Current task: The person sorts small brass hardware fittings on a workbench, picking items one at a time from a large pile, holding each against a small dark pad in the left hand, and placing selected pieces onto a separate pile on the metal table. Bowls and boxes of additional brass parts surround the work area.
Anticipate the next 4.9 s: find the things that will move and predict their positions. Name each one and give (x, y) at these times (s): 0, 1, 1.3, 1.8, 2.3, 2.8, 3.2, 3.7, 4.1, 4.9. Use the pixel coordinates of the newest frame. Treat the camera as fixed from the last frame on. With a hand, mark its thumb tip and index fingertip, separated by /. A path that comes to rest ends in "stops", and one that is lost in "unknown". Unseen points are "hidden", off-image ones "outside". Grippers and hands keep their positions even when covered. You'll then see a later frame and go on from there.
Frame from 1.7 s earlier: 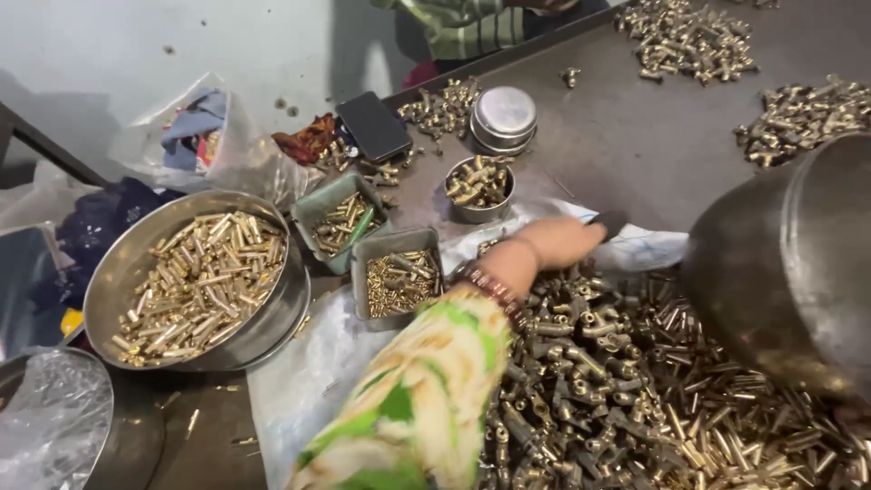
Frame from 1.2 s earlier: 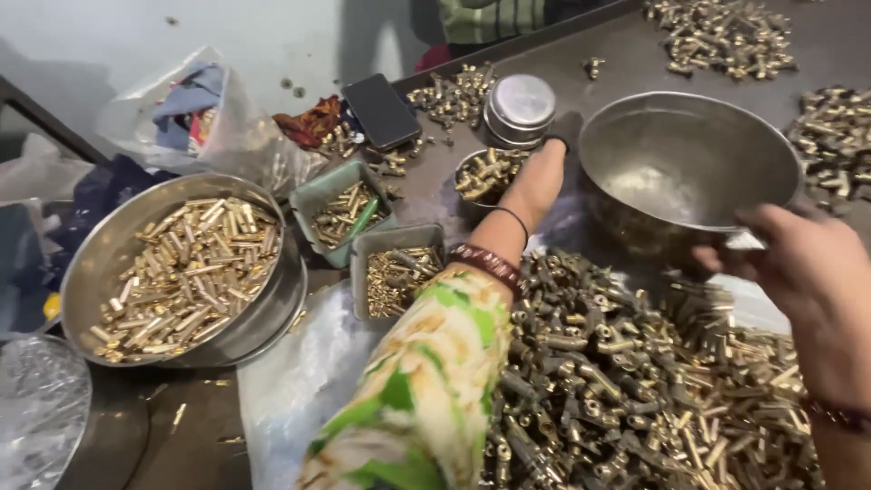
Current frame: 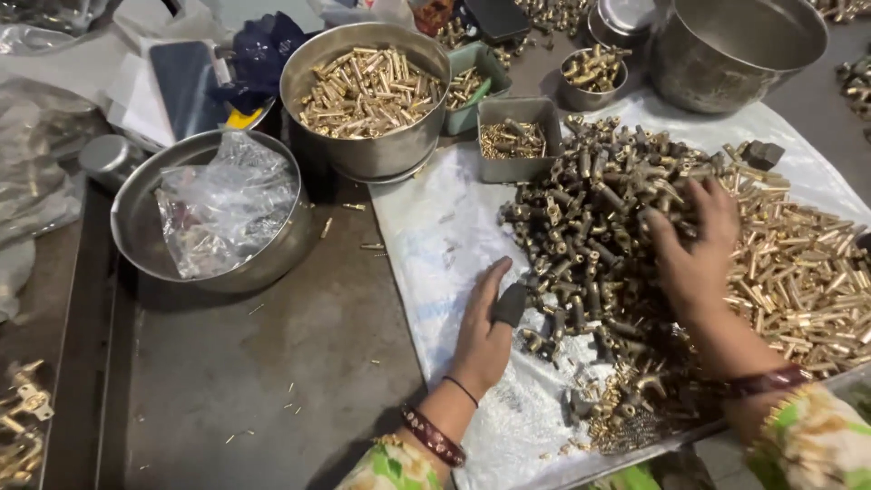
flanged brass valve fitting: hidden hidden hidden hidden hidden hidden (361, 319) (147, 444) (213, 384) (275, 425)
left hand: (514, 296)/(505, 263) (441, 435)/(449, 400) (443, 464)/(452, 431) outside (407, 430)/(407, 401) (448, 356)/(460, 329) (380, 335)/(379, 297) (172, 445)/(138, 407) (237, 375)/(230, 353) (314, 337)/(316, 318)
right hand: (650, 218)/(688, 180) (559, 313)/(547, 291) (523, 404)/(499, 368) (602, 344)/(590, 324) (631, 333)/(623, 309) (550, 327)/(534, 299) (452, 361)/(439, 332) (338, 252)/(332, 239) (344, 189)/(340, 180) (319, 299)/(315, 294)

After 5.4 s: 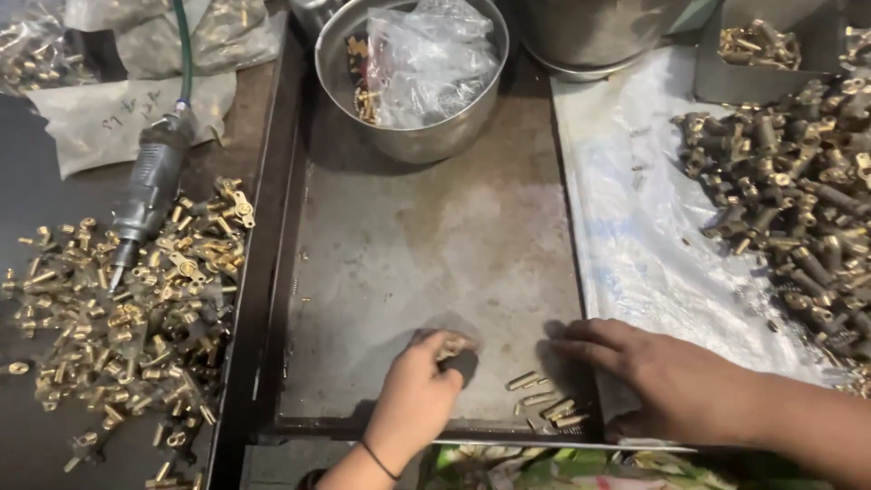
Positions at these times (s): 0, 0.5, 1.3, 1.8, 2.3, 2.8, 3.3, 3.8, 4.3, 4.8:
flanged brass valve fitting: (449, 353) (532, 405) (523, 282) (518, 208) (552, 221) (540, 211) (612, 270) (547, 205) (570, 218) (591, 249)
handful of loose brass pins: (547, 403) (564, 408) hidden hidden hidden hidden hidden hidden hidden hidden
left hand: (460, 363)/(471, 339) (539, 429)/(542, 380) (563, 207)/(572, 184) (542, 216)/(545, 202) (576, 239)/(580, 219) (556, 227)/(559, 204) (607, 296)/(629, 275) (562, 217)/(566, 198) (593, 231)/(595, 215) (601, 263)/(612, 247)
right hand: (599, 421)/(555, 341) (569, 422)/(543, 384) (591, 393)/(566, 357) (603, 442)/(567, 427) (675, 341)/(653, 307) (586, 409)/(561, 382) (692, 348)/(676, 316) (561, 407)/(540, 389) (578, 391)/(569, 375) (584, 364)/(576, 352)

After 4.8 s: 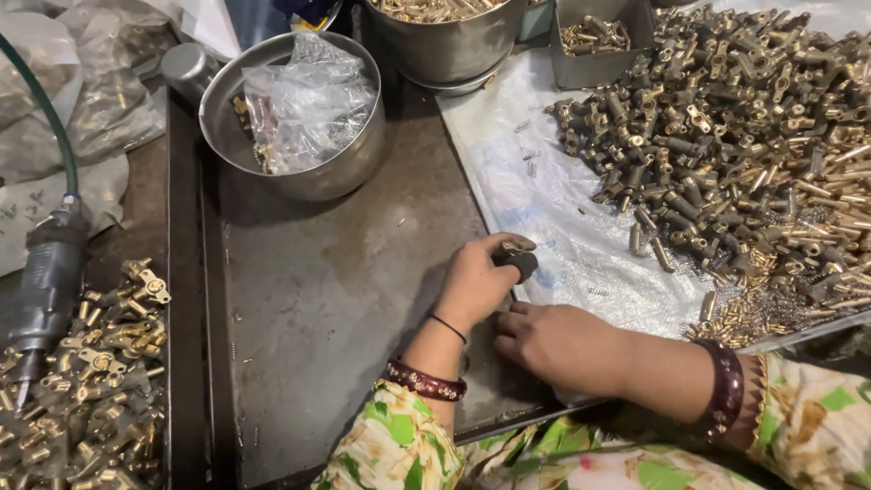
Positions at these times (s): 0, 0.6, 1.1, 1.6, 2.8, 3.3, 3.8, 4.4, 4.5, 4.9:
flanged brass valve fitting: (509, 249) (502, 235) (506, 242) (607, 206) (627, 264) (618, 276) (632, 286) (617, 284) (614, 284) (604, 282)
small brass spindle: hidden hidden hidden hidden hidden (656, 259) (643, 274) hidden hidden hidden
left hand: (521, 259)/(526, 242) (517, 249)/(524, 227) (520, 251)/(522, 233) (623, 237)/(639, 206) (640, 282)/(649, 264) (624, 303)/(635, 274) (633, 307)/(641, 276) (639, 290)/(650, 291) (634, 279)/(648, 294) (609, 248)/(624, 282)
right hand: (530, 358)/(521, 348) (549, 373)/(539, 355) (661, 241)/(647, 217) (650, 333)/(638, 309) (679, 249)/(636, 229) (680, 251)/(666, 230) (668, 265)/(647, 254) (670, 269)/(641, 236) (674, 274)/(652, 231) (673, 360)/(666, 346)

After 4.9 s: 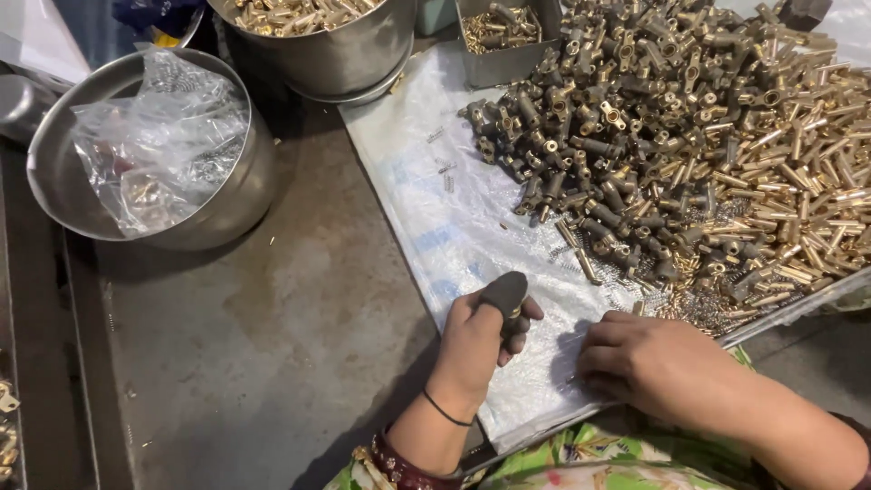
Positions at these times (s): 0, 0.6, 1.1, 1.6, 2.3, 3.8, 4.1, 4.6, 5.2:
flanged brass valve fitting: (514, 318) (509, 314) (527, 319) (527, 315) (526, 310) (518, 224) (459, 252) (515, 276) (445, 295)
left hand: (516, 281)/(537, 315) (501, 278)/(532, 319) (510, 288)/(532, 323) (505, 287)/(523, 311) (503, 301)/(526, 270) (509, 298)/(525, 276) (533, 312)/(551, 293) (546, 316)/(554, 310) (563, 330)/(563, 315)
right hand: (594, 391)/(588, 374) (573, 366)/(572, 350) (546, 332)/(542, 309) (565, 222)/(556, 204) (568, 306)/(552, 295) (564, 220)/(556, 213) (510, 235)/(495, 233) (537, 248)/(518, 251) (444, 257)/(441, 262)

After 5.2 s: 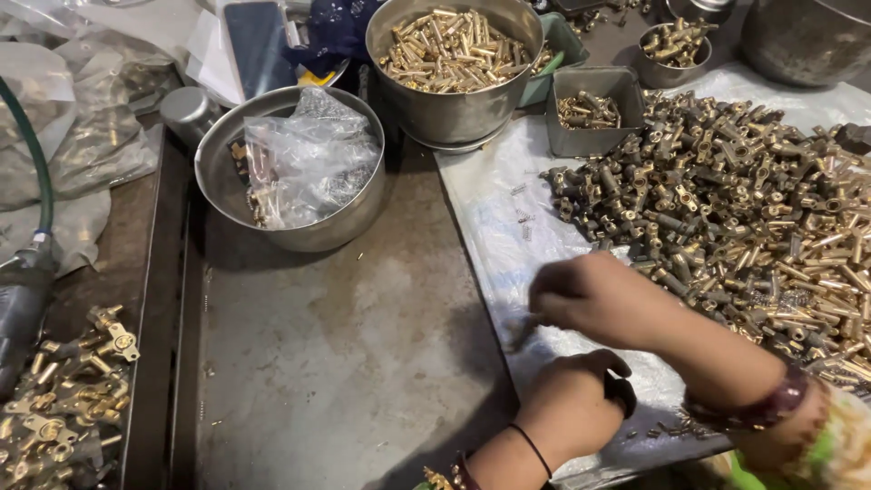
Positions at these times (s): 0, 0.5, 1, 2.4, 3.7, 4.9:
flanged brass valve fitting: hidden hidden hidden (593, 364) (599, 360) (563, 367)
left hand: (621, 385)/(620, 372) (625, 400)/(620, 377) (605, 391)/(612, 368) (600, 382)/(609, 351) (607, 381)/(609, 359) (569, 316)/(590, 347)
right hand: (529, 297)/(521, 301) outside outside (622, 361)/(621, 344) (619, 333)/(613, 327) (590, 290)/(577, 278)

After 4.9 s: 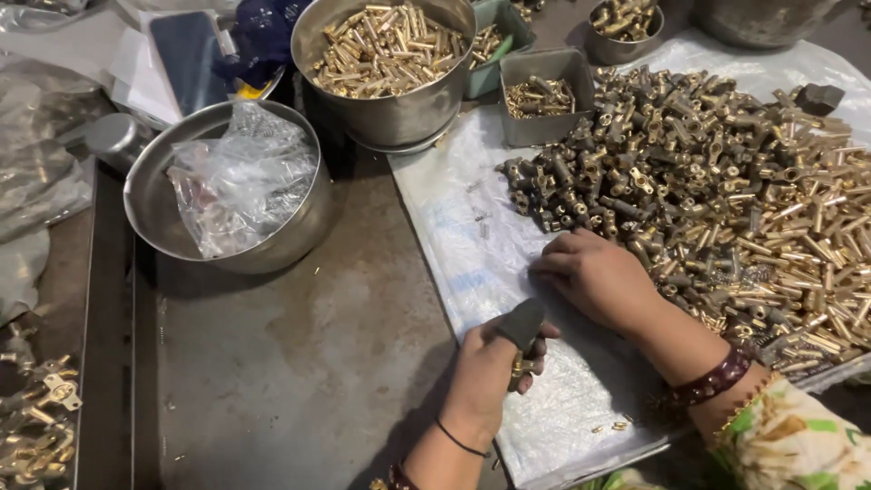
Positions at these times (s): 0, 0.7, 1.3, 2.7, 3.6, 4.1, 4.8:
flanged brass valve fitting: (521, 362) (515, 361) (532, 369) (541, 314) (588, 366) (547, 352) (546, 344)
left hand: (523, 309)/(547, 339) (504, 308)/(528, 338) (529, 313)/(551, 343) (548, 332)/(547, 309) (572, 395)/(593, 353) (558, 373)/(572, 340) (556, 365)/(573, 352)
right hand: (547, 278)/(534, 266) (546, 354)/(539, 335) (573, 342)/(575, 326) (600, 324)/(607, 296) (571, 289)/(562, 277) (589, 345)/(586, 330) (695, 245)/(702, 230)

